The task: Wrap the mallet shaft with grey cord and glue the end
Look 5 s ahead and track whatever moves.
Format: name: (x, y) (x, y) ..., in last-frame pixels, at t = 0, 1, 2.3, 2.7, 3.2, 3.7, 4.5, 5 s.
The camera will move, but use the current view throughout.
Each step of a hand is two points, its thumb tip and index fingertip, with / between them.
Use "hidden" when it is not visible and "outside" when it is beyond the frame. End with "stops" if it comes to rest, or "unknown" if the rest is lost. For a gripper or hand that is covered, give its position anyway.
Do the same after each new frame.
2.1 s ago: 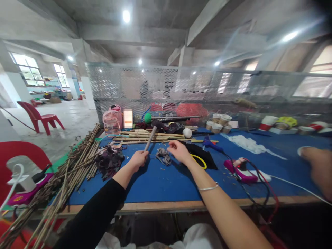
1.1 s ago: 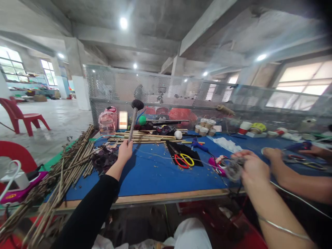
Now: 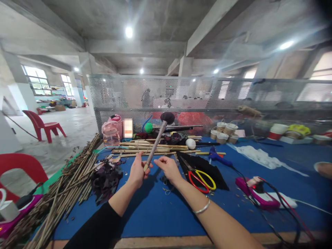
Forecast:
mallet with black head and cord-wrapped bamboo shaft: (158, 140) (164, 140) (166, 140) (165, 138) (167, 140) (162, 139) stops
left hand: (140, 152)/(144, 151) (151, 157)/(152, 157) (163, 177)/(162, 176) (163, 176)/(162, 175) (163, 179)/(159, 175) (162, 179)/(158, 175) stops
right hand: (154, 160)/(157, 165) (153, 163)/(150, 160) (157, 169)/(158, 166) (157, 170)/(158, 167) (155, 169)/(158, 168) (154, 169)/(156, 168) (155, 171)/(157, 168) (153, 172)/(156, 169)

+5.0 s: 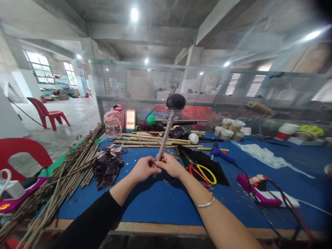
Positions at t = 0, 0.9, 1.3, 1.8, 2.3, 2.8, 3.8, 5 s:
bundle of grey cord: (169, 179) (171, 178) (173, 178) stops
left hand: (161, 171)/(157, 166) (162, 169)/(158, 166) (163, 168)/(159, 168) (162, 171)/(158, 171) (162, 170)/(158, 168) (162, 171)/(158, 168) (161, 171)/(157, 166) (162, 169)/(154, 149)

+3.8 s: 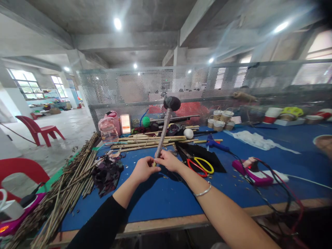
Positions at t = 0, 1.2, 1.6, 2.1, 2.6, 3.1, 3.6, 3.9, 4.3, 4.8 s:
left hand: (160, 168)/(156, 165) (161, 167)/(152, 149) (161, 167)/(157, 152) (161, 168)/(158, 171) (160, 168)/(159, 171) (162, 169)/(159, 169) (162, 168)/(158, 167) (164, 169)/(161, 170) (160, 168)/(157, 168) (161, 168)/(157, 167)

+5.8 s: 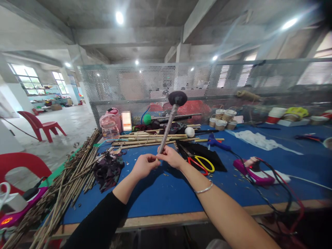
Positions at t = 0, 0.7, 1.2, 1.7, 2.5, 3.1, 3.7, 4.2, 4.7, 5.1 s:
mallet with black head and cord-wrapped bamboo shaft: (169, 128) (165, 127) (167, 127) (169, 126) (170, 125) (171, 127) (161, 130) (133, 138) (138, 137) (141, 137)
bundle of grey cord: hidden hidden hidden hidden hidden hidden hidden (178, 164) (172, 152) (172, 152)
left hand: (162, 162)/(159, 163) (164, 164)/(162, 165) (163, 163)/(162, 162) (164, 162)/(163, 162) (163, 162)/(159, 152) (163, 163)/(157, 148) (158, 156)/(159, 150) (142, 143)/(142, 146) (150, 145)/(146, 148) (157, 150)/(153, 150)
right hand: (156, 157)/(159, 153) (156, 157)/(159, 154) (156, 157)/(159, 153) (156, 156)/(159, 153) (157, 155)/(158, 153) (157, 155)/(160, 153) (151, 162)/(152, 160) (166, 153)/(163, 151) (157, 162)/(154, 164) (158, 150)/(159, 154)

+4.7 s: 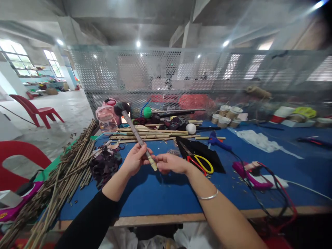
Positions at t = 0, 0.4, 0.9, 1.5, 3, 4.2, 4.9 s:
mallet with black head and cord-wrapped bamboo shaft: (137, 136) (141, 136) (110, 143) (121, 140) (113, 143) (118, 139) (115, 140)
left hand: (149, 146)/(146, 147) (157, 152)/(153, 150) (153, 147)/(147, 147) (151, 146)/(144, 145) (148, 147)/(142, 146) (153, 151)/(146, 151) (149, 147)/(142, 146)
right hand: (156, 164)/(153, 165) (158, 151)/(158, 154) (154, 157)/(154, 164) (152, 160)/(150, 163) (152, 160)/(152, 163) (158, 152)/(155, 154) (157, 153)/(153, 154)

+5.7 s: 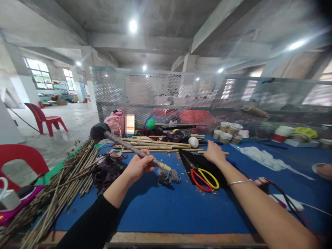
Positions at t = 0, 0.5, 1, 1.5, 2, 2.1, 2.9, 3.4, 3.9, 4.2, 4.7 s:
mallet with black head and cord-wrapped bamboo shaft: (131, 147) (134, 148) (137, 149) (137, 149) (138, 149) stops
blue hot glue gun: (217, 154) (216, 154) (198, 155) (188, 165) (187, 166) (187, 166) (190, 166) (227, 151) (203, 168) (191, 172) (189, 172)
left hand: (154, 157)/(148, 155) (157, 159)/(150, 157) (158, 162)/(152, 160) (159, 163)/(153, 161) (160, 164)/(154, 162) (159, 164)/(154, 162) (159, 164)/(154, 162) (160, 164)/(154, 161) (161, 166)/(155, 163) stops
right hand: (205, 152)/(205, 143) (218, 152)/(219, 154) (199, 160)/(192, 163) (191, 171)/(188, 176) (190, 170)/(191, 178) (190, 171)/(191, 178) (192, 171)/(189, 176) (224, 159)/(223, 157) (205, 177)/(197, 173) (194, 178)/(188, 178) (193, 177)/(193, 183)

